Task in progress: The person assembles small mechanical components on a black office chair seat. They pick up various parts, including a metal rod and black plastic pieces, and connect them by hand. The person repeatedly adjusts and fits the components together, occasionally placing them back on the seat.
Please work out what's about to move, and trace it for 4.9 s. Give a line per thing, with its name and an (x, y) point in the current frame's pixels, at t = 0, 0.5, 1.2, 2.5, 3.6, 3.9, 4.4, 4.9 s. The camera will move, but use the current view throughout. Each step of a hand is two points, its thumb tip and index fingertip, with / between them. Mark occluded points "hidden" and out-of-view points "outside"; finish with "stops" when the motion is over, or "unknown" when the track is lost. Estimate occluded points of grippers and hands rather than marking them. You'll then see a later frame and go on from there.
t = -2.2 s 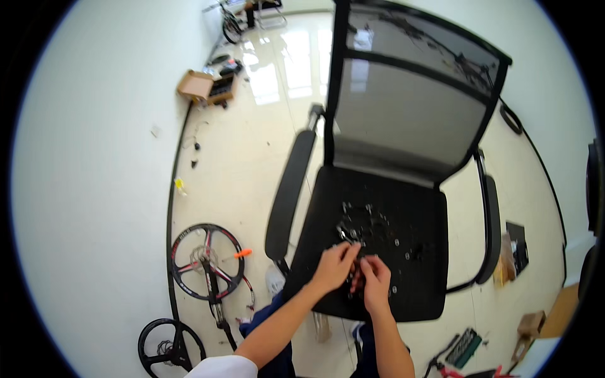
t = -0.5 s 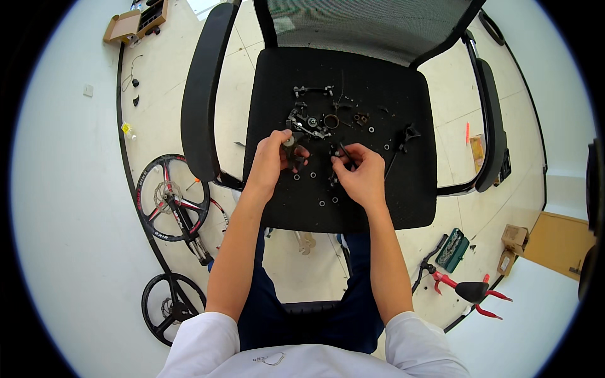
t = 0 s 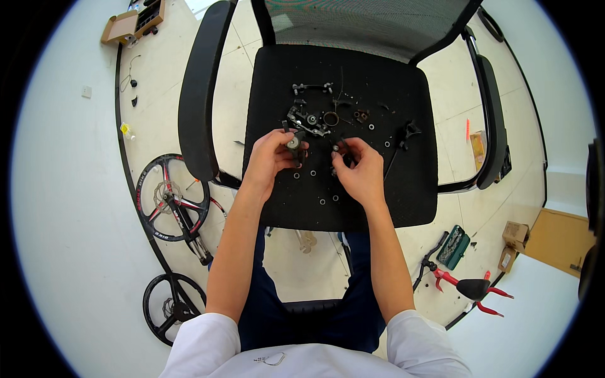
black brake caliper: (296, 148) (305, 153) (317, 139) (323, 149) (316, 138) (310, 146) (312, 146) (294, 143)
thin black hex key: (348, 151) (332, 160) (343, 147) (348, 152) (339, 141) (328, 143) (328, 144) (353, 147)
left hand: (287, 131)/(297, 137) (297, 135)/(306, 139) (300, 137)/(301, 134) (313, 151)/(312, 142) (304, 138)/(303, 141) (299, 138)/(297, 143) (302, 139)/(300, 144) (309, 145)/(290, 139)
right hand: (337, 154)/(341, 147) (316, 166)/(322, 151) (332, 148)/(333, 150) (337, 146)/(337, 154) (334, 138)/(333, 139) (329, 142)/(323, 157) (325, 146)/(324, 157) (346, 155)/(350, 148)

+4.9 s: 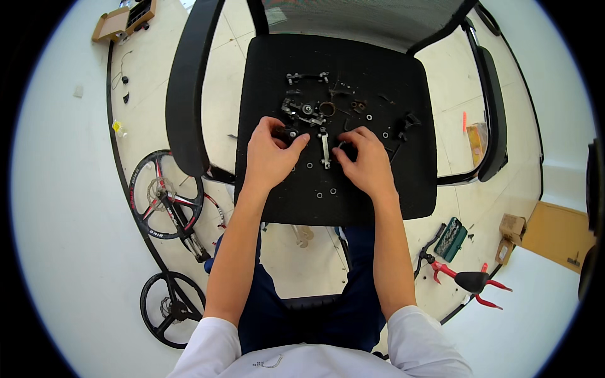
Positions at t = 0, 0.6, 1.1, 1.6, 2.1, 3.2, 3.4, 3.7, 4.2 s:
black brake caliper: (286, 136) (297, 143) (325, 166) (327, 160) (330, 161) (324, 167) (325, 166) (320, 163) (330, 162)
thin black hex key: (348, 138) (407, 147) stops
long dark hex key: (394, 154) (394, 158) (360, 160) (355, 161) (354, 157) (345, 159) (348, 159) (347, 154) (355, 157)
left hand: (303, 137)/(283, 132) (312, 130)/(302, 123) (326, 138)/(329, 158) (339, 150)/(330, 165) (344, 157)/(332, 159) (340, 166)/(327, 168) (341, 166)/(328, 165) (334, 162)/(321, 159) (346, 167)/(335, 151)
right hand: (341, 146)/(346, 140) (400, 135)/(399, 143) (365, 119)/(362, 139) (367, 119)/(363, 142) (365, 122)/(360, 142) (354, 126)/(351, 148) (358, 125)/(353, 146) (351, 121)/(343, 135) (370, 114)/(365, 142)

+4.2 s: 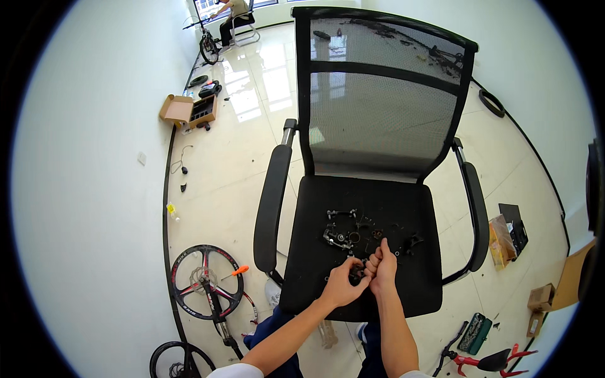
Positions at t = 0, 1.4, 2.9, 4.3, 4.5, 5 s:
black brake caliper: (356, 274) (350, 274) (344, 273) (346, 290) (352, 282) (355, 276)
long dark hex key: (372, 268) (359, 268) (362, 275) (355, 276) (363, 272) (368, 267)
left hand: (368, 277)/(360, 266) (350, 258)/(349, 270) (346, 258)/(354, 264) (355, 270)/(359, 275) (352, 269)/(355, 272) (355, 265)/(355, 266)
right hand: (387, 238)/(383, 259) (359, 255)/(354, 270) (384, 239)/(384, 260) (366, 250)/(363, 266) (374, 246)/(372, 268) (384, 242)/(379, 262)

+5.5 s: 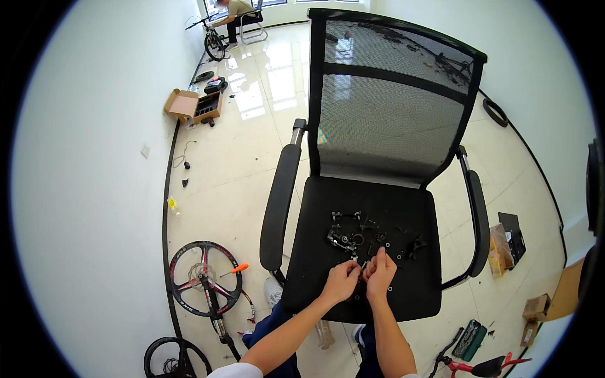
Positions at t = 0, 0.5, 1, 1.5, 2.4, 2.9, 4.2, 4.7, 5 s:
black brake caliper: (359, 278) (353, 273) (351, 280) (331, 274) (331, 277) (344, 263) (352, 278) (356, 277) (352, 283)
long dark hex key: (372, 269) (371, 267) (372, 273) (359, 265) (354, 272) (359, 248) (370, 272) (371, 273) (370, 278)
left hand: (359, 266)/(358, 270) (358, 266)/(356, 264) (358, 267)/(359, 273) (345, 255)/(345, 269) (339, 262)/(336, 269) (344, 251)/(339, 264) (354, 262)/(352, 275) (357, 264)/(353, 272) (356, 266)/(354, 278)
right hand: (383, 247)/(376, 267) (385, 244)/(378, 260) (383, 243)/(375, 256) (353, 267)/(362, 254) (346, 274)/(358, 265) (353, 256)/(348, 257) (369, 249)/(377, 265) (383, 248)/(382, 271) (381, 247)/(377, 257)

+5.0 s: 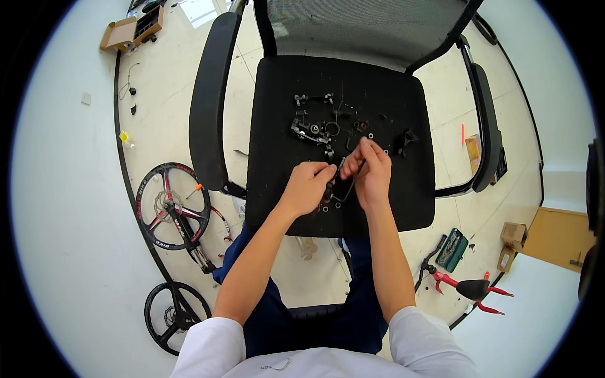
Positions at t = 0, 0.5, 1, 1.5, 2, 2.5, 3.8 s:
black brake caliper: (329, 188) (297, 187) (298, 178) (301, 169) (324, 167) (303, 161) (301, 171)
long dark hex key: (353, 182) (328, 177) (325, 172) (323, 157) (343, 165) (335, 169) (334, 177)
left hand: (333, 166)/(330, 182) (311, 162)/(309, 185) (299, 158)/(306, 173) (298, 149)/(305, 165) (321, 156)/(318, 165) (300, 144)/(306, 153) (303, 147)/(307, 158)
right hand: (364, 140)/(359, 154) (316, 193)/(338, 159) (311, 179)/(336, 165) (327, 163)/(344, 140) (360, 141)/(352, 154) (327, 172)/(329, 175) (329, 176)/(335, 181)

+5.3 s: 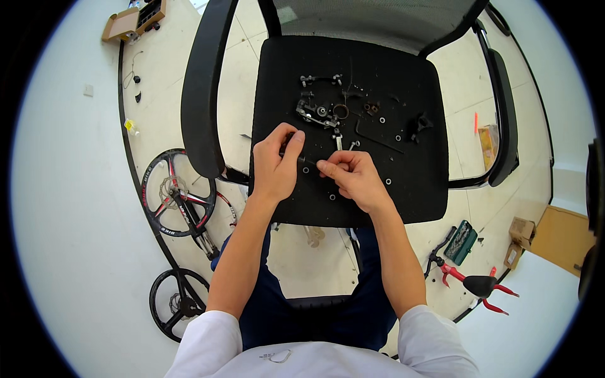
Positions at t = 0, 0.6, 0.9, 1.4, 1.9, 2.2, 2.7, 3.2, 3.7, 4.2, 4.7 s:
black brake caliper: (291, 149) (290, 135) (302, 142) (340, 164) (347, 163) (344, 173) (345, 176) (342, 168) (314, 168) (304, 166) (320, 153)
long dark hex key: (323, 166) (351, 150) (349, 149) (361, 147) (365, 149) (365, 149) (364, 145) (362, 144) (343, 152) (332, 154) (346, 135)
left hand: (305, 138)/(300, 142) (311, 141)/(297, 130) (322, 153)/(310, 135) (354, 174)/(339, 157) (356, 169)/(349, 157) (342, 145)/(347, 157) (344, 149)/(349, 159) (349, 159)/(343, 161) (317, 135)/(324, 157) (309, 141)/(317, 161) (329, 154)/(326, 152)
right hand: (320, 164)/(323, 174) (341, 145)/(345, 152) (354, 133)/(356, 146) (366, 127)/(364, 151) (372, 127)/(371, 150) (377, 124)/(376, 149) (373, 123)/(372, 149) (366, 125)/(362, 149) (339, 145)/(355, 120) (323, 160)/(342, 155) (339, 148)/(346, 113)

